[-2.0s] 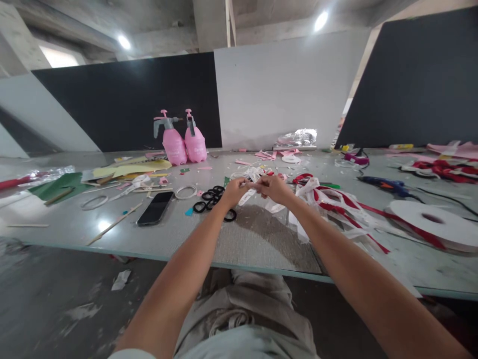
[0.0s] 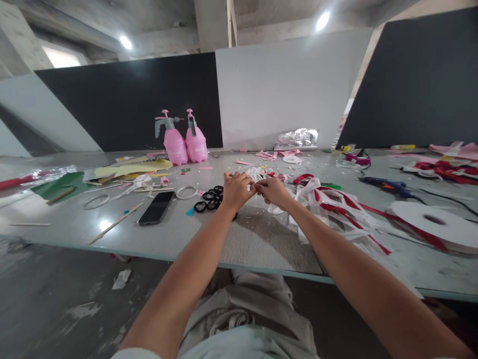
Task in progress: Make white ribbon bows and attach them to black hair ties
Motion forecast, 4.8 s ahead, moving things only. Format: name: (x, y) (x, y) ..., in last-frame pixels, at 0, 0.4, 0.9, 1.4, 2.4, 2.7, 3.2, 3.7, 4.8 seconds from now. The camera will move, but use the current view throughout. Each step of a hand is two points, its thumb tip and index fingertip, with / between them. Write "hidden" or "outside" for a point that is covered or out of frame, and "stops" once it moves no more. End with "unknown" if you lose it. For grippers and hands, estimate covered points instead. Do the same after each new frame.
left hand: (253, 186)/(253, 187) (243, 182)/(243, 183) (255, 183)/(253, 184) (251, 187)/(251, 188) (252, 189)/(252, 189) (252, 188)/(251, 189) (253, 185)/(252, 185) (243, 176)/(243, 175) (250, 188)/(251, 188)

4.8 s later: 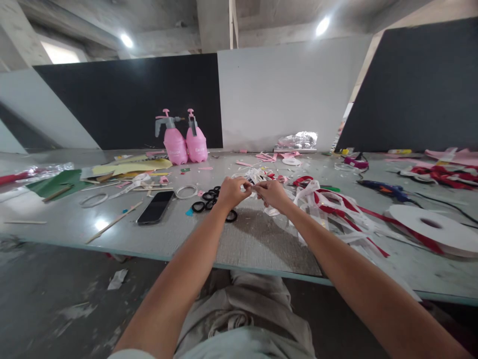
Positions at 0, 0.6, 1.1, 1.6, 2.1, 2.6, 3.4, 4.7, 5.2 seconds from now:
left hand: (250, 189)/(251, 189) (251, 189)/(250, 189) (245, 179)/(243, 180) (254, 183)/(251, 185) (250, 188)/(252, 187) (242, 184)/(242, 184) (255, 181)/(249, 191) (254, 183)/(254, 191) (257, 187)/(253, 196)

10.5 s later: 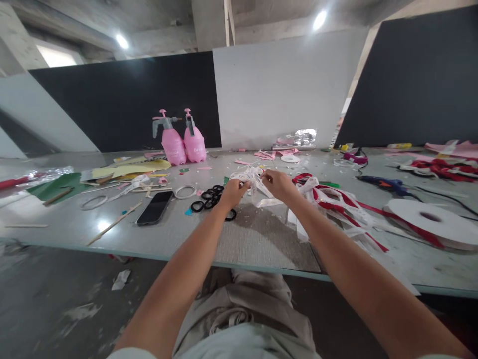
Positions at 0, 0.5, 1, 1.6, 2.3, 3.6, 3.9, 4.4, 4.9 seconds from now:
white ribbon strip: (257, 183) (254, 183) (255, 180) (255, 184) (251, 185) (240, 182) (248, 178) (254, 177) (255, 182)
left hand: (252, 183)/(250, 190) (255, 182)/(252, 187) (254, 179)/(251, 184) (253, 180)/(249, 185) (248, 174)/(242, 186) (223, 164)/(228, 169) (208, 163)/(214, 167) (189, 167)/(195, 171) (251, 172)/(252, 176)
right hand: (264, 180)/(262, 182) (256, 181)/(253, 181) (258, 179)/(255, 178) (252, 180)/(256, 187) (246, 185)/(250, 192) (245, 192)/(250, 198) (256, 183)/(263, 190) (279, 167)/(280, 176) (252, 176)/(251, 181)

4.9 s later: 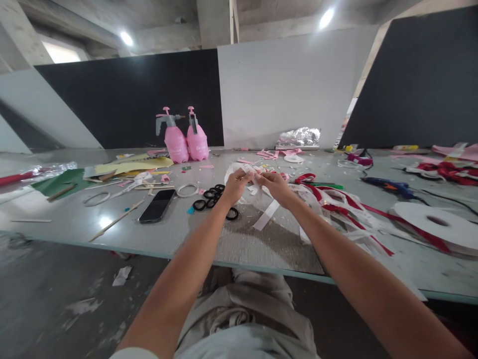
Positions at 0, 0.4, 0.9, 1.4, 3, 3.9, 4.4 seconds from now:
white ribbon strip: (258, 182) (274, 191) (267, 184) (274, 182) (263, 177) (259, 178) (259, 179)
left hand: (255, 172)/(255, 176) (237, 163)/(239, 180) (260, 181)/(256, 182) (256, 174)/(254, 171) (255, 164)/(258, 169) (250, 171)/(255, 173) (249, 178)/(253, 178)
right hand: (255, 175)/(254, 181) (265, 173)/(274, 183) (269, 172)/(276, 184) (282, 163)/(286, 174) (266, 169)/(266, 170) (263, 170)/(264, 176) (266, 168)/(268, 175)

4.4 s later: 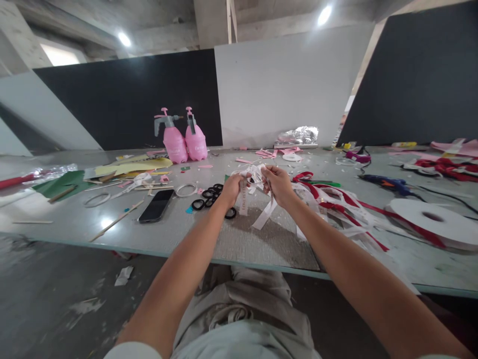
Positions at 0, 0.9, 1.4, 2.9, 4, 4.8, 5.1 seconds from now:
left hand: (246, 177)/(250, 177) (251, 172)/(247, 173) (247, 169)/(248, 174) (238, 166)/(239, 171) (248, 172)/(245, 169) (255, 181)/(254, 168) (253, 180)/(251, 169)
right hand: (262, 167)/(264, 174) (256, 172)/(257, 178) (259, 170)/(260, 176) (261, 168)/(264, 174) (251, 179)/(252, 182) (254, 175)/(260, 177) (251, 179)/(255, 185)

